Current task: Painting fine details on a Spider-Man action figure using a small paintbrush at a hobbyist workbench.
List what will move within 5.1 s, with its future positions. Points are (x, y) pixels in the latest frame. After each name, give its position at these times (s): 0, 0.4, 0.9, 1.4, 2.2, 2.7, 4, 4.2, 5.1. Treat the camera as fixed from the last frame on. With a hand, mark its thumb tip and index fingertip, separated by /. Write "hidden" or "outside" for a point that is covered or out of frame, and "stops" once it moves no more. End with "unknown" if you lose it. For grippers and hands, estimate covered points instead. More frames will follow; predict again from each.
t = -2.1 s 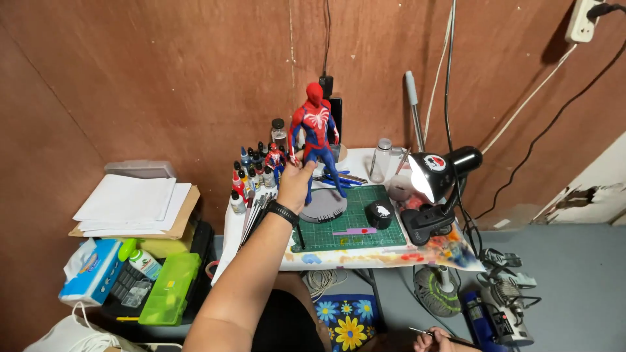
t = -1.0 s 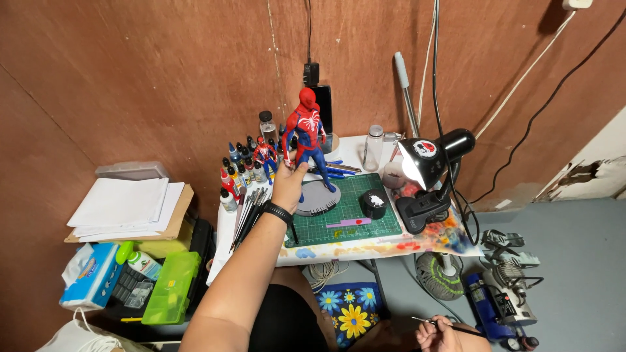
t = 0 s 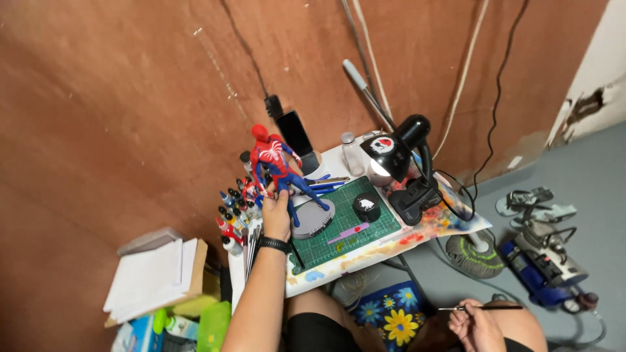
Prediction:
fine black-handled paintbrush: (481, 308) (483, 307) (483, 310) (484, 308) (485, 310) (490, 310) (402, 206) (404, 204) (410, 205)
right hand: (465, 303)/(461, 305) (468, 301)/(461, 304) (466, 302)/(463, 304) (469, 301)/(463, 303) (470, 303)/(465, 306) (473, 308)/(468, 305) (385, 197)/(380, 203) (386, 196)/(382, 202) (392, 196)/(386, 203)

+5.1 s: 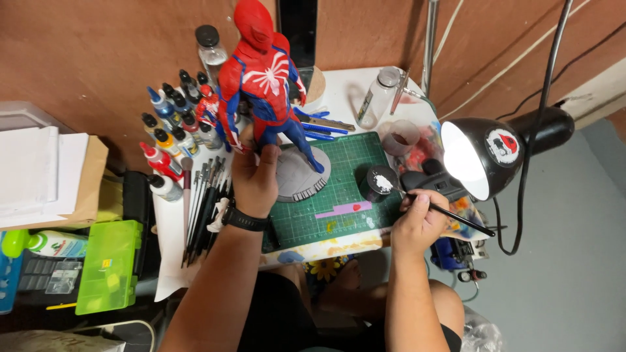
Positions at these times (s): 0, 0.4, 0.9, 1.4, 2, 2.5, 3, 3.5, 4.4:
large Spider-Man action figure: (271, 115) (269, 112) (296, 142) (351, 246) (366, 301) (369, 297) (383, 311) (383, 308) (395, 319)
fine black-handled paintbrush: (448, 213) (450, 234) (495, 289) outside outside outside outside outside outside
left hand: (271, 143)/(272, 129) (272, 143)/(271, 133) (307, 179)/(309, 180) (354, 282)/(354, 261) outside/(387, 304) (391, 347)/(394, 309) outside/(399, 329) outside/(400, 331) outside/(401, 330)
right hand: (428, 192)/(410, 194) (440, 221)/(428, 216) (492, 284)/(464, 273) outside outside outside outside outside outside

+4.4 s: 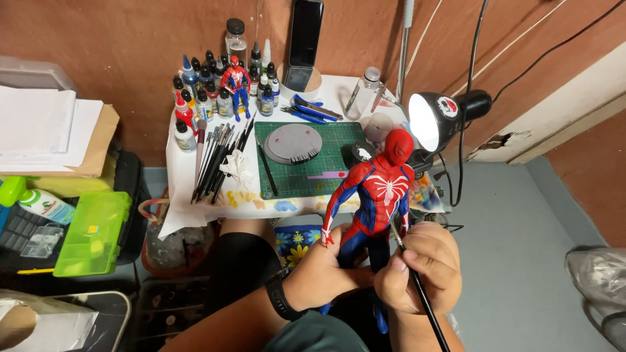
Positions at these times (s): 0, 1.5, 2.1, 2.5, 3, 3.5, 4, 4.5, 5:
right hand: (402, 258)/(412, 259) (394, 241)/(403, 242) stops

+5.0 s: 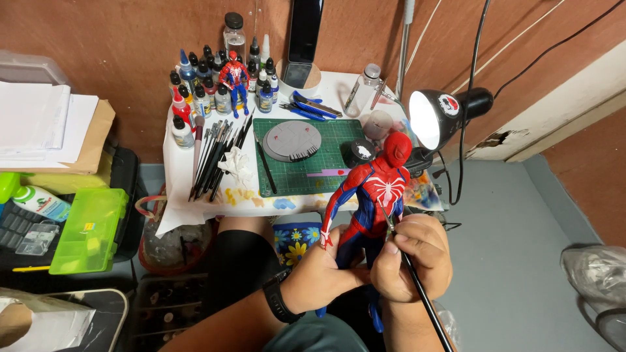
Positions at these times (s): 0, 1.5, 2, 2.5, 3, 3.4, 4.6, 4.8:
fine black-handled paintbrush: (415, 279) (416, 279) (416, 280) (416, 280) (417, 280) (417, 280) (424, 286) (460, 282)
left hand: (376, 271)/(372, 232) (376, 272)/(371, 227) (375, 272)/(370, 228) (376, 272)/(369, 227) (376, 271)/(371, 230) (377, 272)/(372, 231) (374, 270)/(373, 229) (361, 256)/(366, 243)
right hand: (395, 241)/(402, 243) (393, 239)/(400, 241) (393, 240)/(402, 242) (393, 240)/(402, 243) (393, 240)/(401, 243) (395, 243)/(402, 246) (405, 249)/(414, 251) (439, 250)/(454, 248)

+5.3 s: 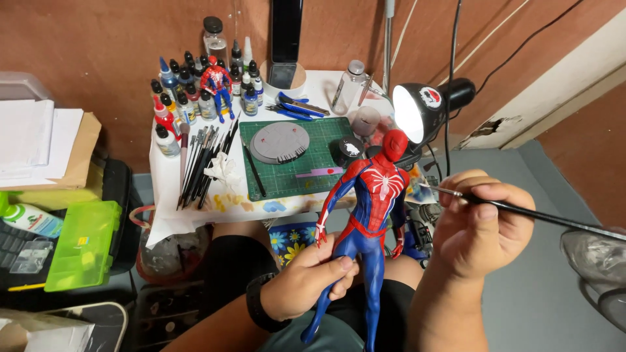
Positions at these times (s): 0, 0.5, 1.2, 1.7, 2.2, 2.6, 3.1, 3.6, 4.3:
large Spider-Man action figure: (368, 227) (371, 229) (381, 237) stops
fine black-handled paintbrush: (523, 211) (533, 188) (526, 202) (511, 206) (515, 215) (512, 215) stops
left hand: (351, 260)/(347, 263) (351, 264)/(345, 265) (360, 273)/(350, 277) (366, 276)/(360, 280) (368, 280)/(362, 283) (367, 279)/(359, 281) stops
right hand: (486, 208)/(482, 196) (498, 187)/(481, 185) (468, 202)/(456, 201) (452, 205)/(445, 205) (456, 213)/(448, 211) (453, 214)/(446, 212) (453, 212)/(445, 212) stops

